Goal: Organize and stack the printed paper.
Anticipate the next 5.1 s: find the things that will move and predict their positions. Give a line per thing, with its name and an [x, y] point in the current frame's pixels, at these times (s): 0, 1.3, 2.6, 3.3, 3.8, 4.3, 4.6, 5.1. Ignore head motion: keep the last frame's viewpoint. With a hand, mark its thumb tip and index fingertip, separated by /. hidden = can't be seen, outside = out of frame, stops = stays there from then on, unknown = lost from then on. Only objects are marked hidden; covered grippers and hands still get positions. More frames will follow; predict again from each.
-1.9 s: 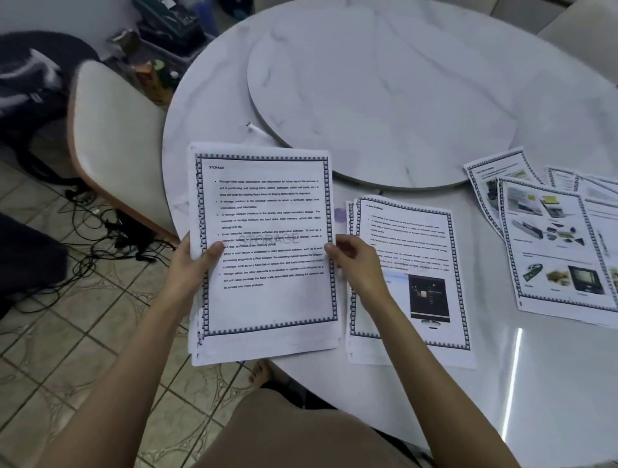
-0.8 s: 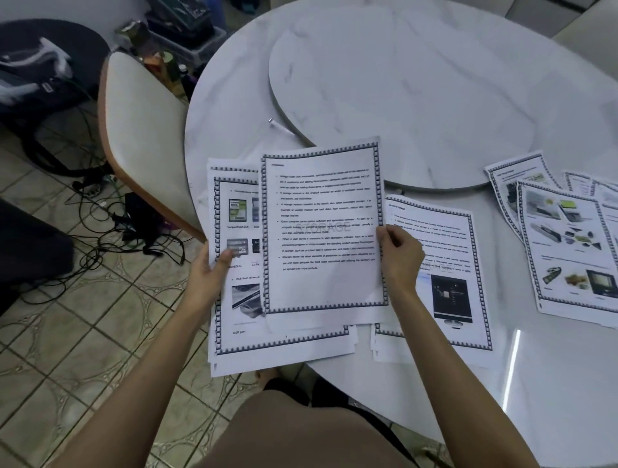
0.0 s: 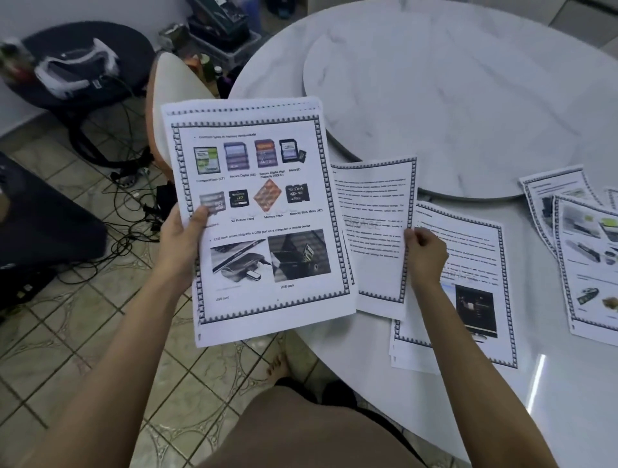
text sheet headed Storage: [372, 236] [392, 205] stops
sheet with memory card pictures: [261, 222] [332, 255] [497, 296] [510, 287] stops
text sheet headed Flash Memory: hidden hidden [307, 261] [316, 257] [329, 236] [345, 237] [389, 230] [493, 279]
sheet with storage terms table: hidden hidden hidden hidden hidden hidden [299, 240] [323, 246]
left hand: [204, 203]/[210, 196] [264, 232]/[267, 221] [263, 237]/[260, 224] [277, 239]/[270, 222] [286, 218]/[282, 205] [293, 223]/[292, 212] [293, 224]/[290, 212] [283, 226]/[281, 217]
right hand: [409, 229]/[404, 233] [370, 238]/[373, 254] [526, 291]/[520, 290] [490, 269]/[491, 258] [387, 243]/[392, 242] [405, 235]/[404, 233] [454, 231]/[450, 228] [557, 295]/[555, 293]

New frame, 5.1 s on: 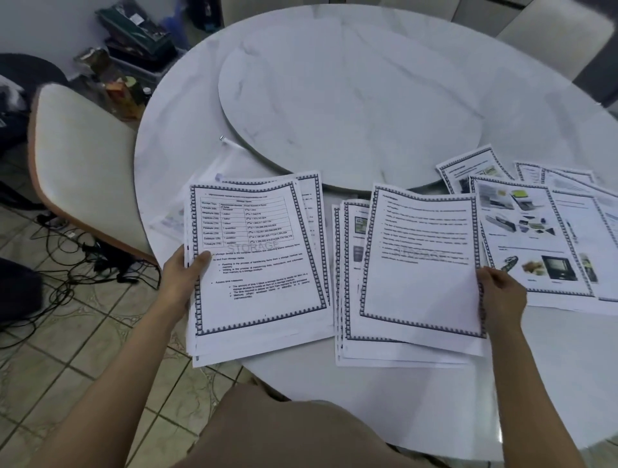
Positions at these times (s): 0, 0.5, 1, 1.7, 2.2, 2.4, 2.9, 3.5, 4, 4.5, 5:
text sheet headed Flash Memory: [423, 265] [399, 276] stops
sheet with storage terms table: [256, 262] [259, 264] [255, 262] [248, 250] [253, 245] [251, 242] [295, 212] [312, 220] [276, 238] [302, 204] [302, 204]
bullet-point text sheet: hidden hidden hidden hidden hidden hidden [196, 255] [122, 200] [123, 164] [187, 225] [215, 243]
left hand: [207, 251]/[207, 240] [212, 254]/[208, 242] [211, 264]/[200, 249] [199, 255]/[190, 239] [202, 237]/[196, 226] [199, 235]/[194, 225] [192, 236]/[191, 224] [110, 190]/[117, 179] [135, 153]/[142, 141] [161, 209]/[168, 200] [176, 233]/[175, 223]
right hand: [479, 271]/[478, 268] [454, 273]/[452, 269] [428, 255]/[425, 252] [329, 254]/[327, 252] [306, 244]/[315, 243] [304, 237]/[305, 240] [352, 217]/[351, 215] [362, 229]/[362, 224] [321, 228]/[325, 218] [269, 213]/[272, 212] [291, 222]/[291, 222]

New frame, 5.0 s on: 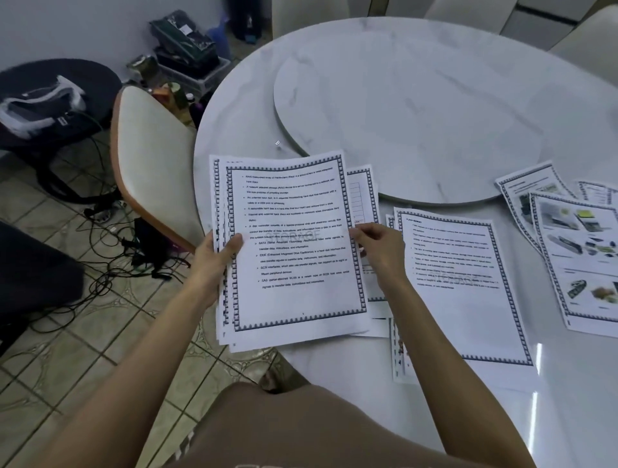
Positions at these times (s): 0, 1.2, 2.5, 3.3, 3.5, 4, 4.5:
bullet-point text sheet: [295, 246] [463, 297] [472, 295] stops
sheet with hard disk diagram: hidden [309, 276] [279, 217] [343, 203] [370, 201] [362, 220] [330, 247]
text sheet headed Hard Disk: hidden hidden hidden [249, 249] [261, 245] [193, 189] [237, 170]
left hand: [240, 233]/[237, 224] [261, 266]/[256, 257] [240, 207]/[235, 199] [217, 238]/[216, 229] [215, 237]/[212, 224] [170, 184]/[169, 168] [227, 166]/[225, 149]
right hand: [351, 229]/[351, 229] [520, 292]/[518, 286] [337, 243]/[338, 243] [400, 213]/[399, 212] [426, 215]/[426, 214] [415, 232]/[418, 229] [375, 228]/[379, 218]

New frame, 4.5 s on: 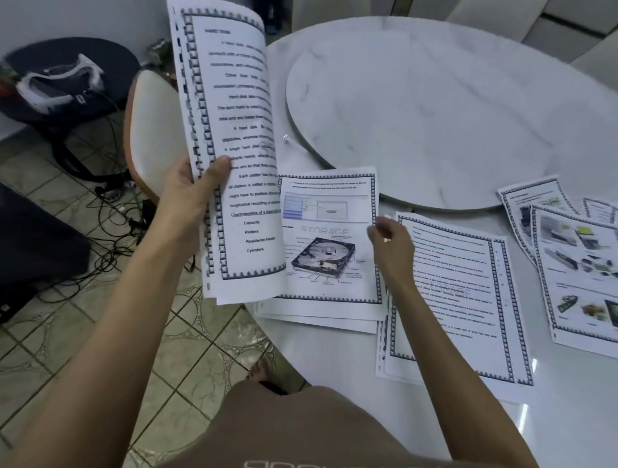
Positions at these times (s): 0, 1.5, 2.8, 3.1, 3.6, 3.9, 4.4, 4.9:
sheet with hard disk diagram: [326, 241] [367, 295] hidden hidden hidden hidden hidden hidden
text sheet headed Hard Disk: [239, 159] [302, 203] [335, 229] [332, 237] [356, 233] stops
numbered-list text sheet: hidden [230, 248] [206, 158] [233, 140] [328, 168] [387, 184] [485, 208] [432, 259]
left hand: [230, 155]/[229, 138] [238, 206]/[239, 199] [205, 148]/[208, 138] [230, 125]/[231, 108] [325, 152]/[333, 138] [377, 174]/[387, 164] [471, 192]/[486, 190] [402, 233]/[403, 225]
right hand: [371, 227]/[376, 218] [364, 218]/[359, 229] [385, 245]/[381, 255] [377, 255]/[374, 257] [383, 231]/[370, 235] [433, 228]/[400, 230] [438, 244]/[406, 247] [522, 276]/[521, 277]

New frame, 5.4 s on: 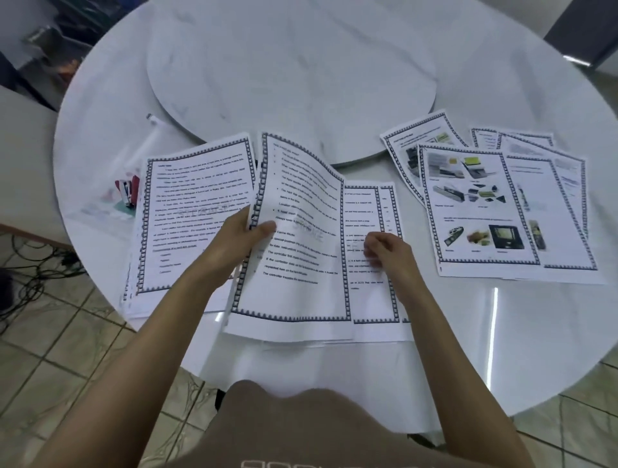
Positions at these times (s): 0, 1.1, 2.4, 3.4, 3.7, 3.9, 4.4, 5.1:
text sheet headed Storage: [146, 316] [146, 316] [146, 316] [142, 324] [156, 329] [162, 179] [165, 215] [195, 225]
text sheet headed Hard Disk: [193, 217] [193, 217] [161, 211] [149, 226] [141, 235] [155, 236] [107, 241] [67, 242]
numbered-list text sheet: [295, 241] [361, 245] [316, 249] stops
left hand: [277, 219]/[284, 209] [248, 225]/[256, 216] [129, 224]/[132, 219] [134, 234]/[140, 225] [127, 246]/[132, 236] [120, 249]/[125, 238] [63, 253]/[71, 242] [19, 255]/[26, 243]
right hand: [367, 237]/[364, 237] [407, 241]/[409, 258] [247, 201]/[260, 197] [236, 215]/[231, 212] [226, 221]/[222, 218] [217, 214]/[223, 215] [260, 176]/[260, 178] [284, 181]/[285, 184]

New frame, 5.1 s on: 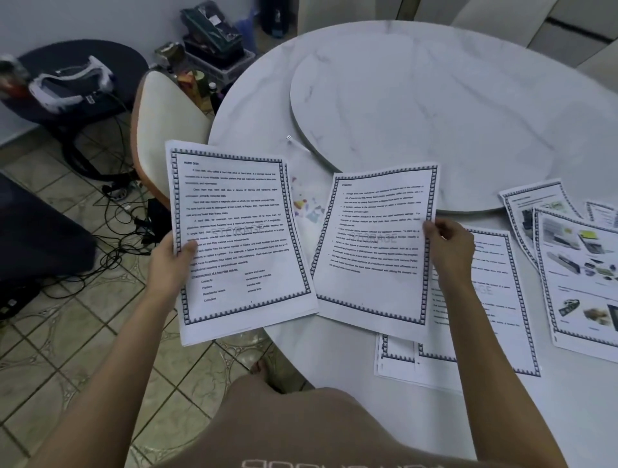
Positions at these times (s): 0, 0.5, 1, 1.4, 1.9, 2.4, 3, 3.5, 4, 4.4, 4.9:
text sheet headed Storage: [375, 249] [367, 204] [297, 218] [299, 281] [293, 281] [313, 265] [306, 274] [354, 251] [381, 252] [367, 250] [320, 287]
sheet with storage terms table: hidden hidden hidden hidden hidden [237, 255] [233, 247] [221, 235] [167, 206] [113, 165] [115, 146]
sheet with hard disk diagram: hidden hidden hidden hidden hidden hidden hidden [268, 262] [245, 230] [221, 189] [236, 171]
text sheet headed Hard Disk: [239, 236] [264, 259] [220, 324] [289, 196] [290, 194] [318, 179] [313, 189] [372, 172] [394, 173] [373, 167] [339, 186]
left hand: [193, 238]/[196, 228] [219, 255]/[219, 247] [242, 260]/[239, 262] [240, 261]/[235, 259] [242, 264]/[237, 263] [243, 265]/[237, 261] [241, 257]/[237, 257] [224, 255]/[226, 247] [178, 229]/[176, 221] [140, 201]/[143, 192] [156, 186]/[157, 176]
right hand: [426, 221]/[422, 223] [391, 164]/[385, 167] [365, 164]/[357, 164] [349, 255]/[351, 266] [337, 255]/[343, 253] [366, 238]/[364, 236] [359, 251]/[364, 263] [407, 231]/[403, 234] [437, 238]/[434, 245] [415, 237]/[410, 245] [371, 237]/[370, 230]

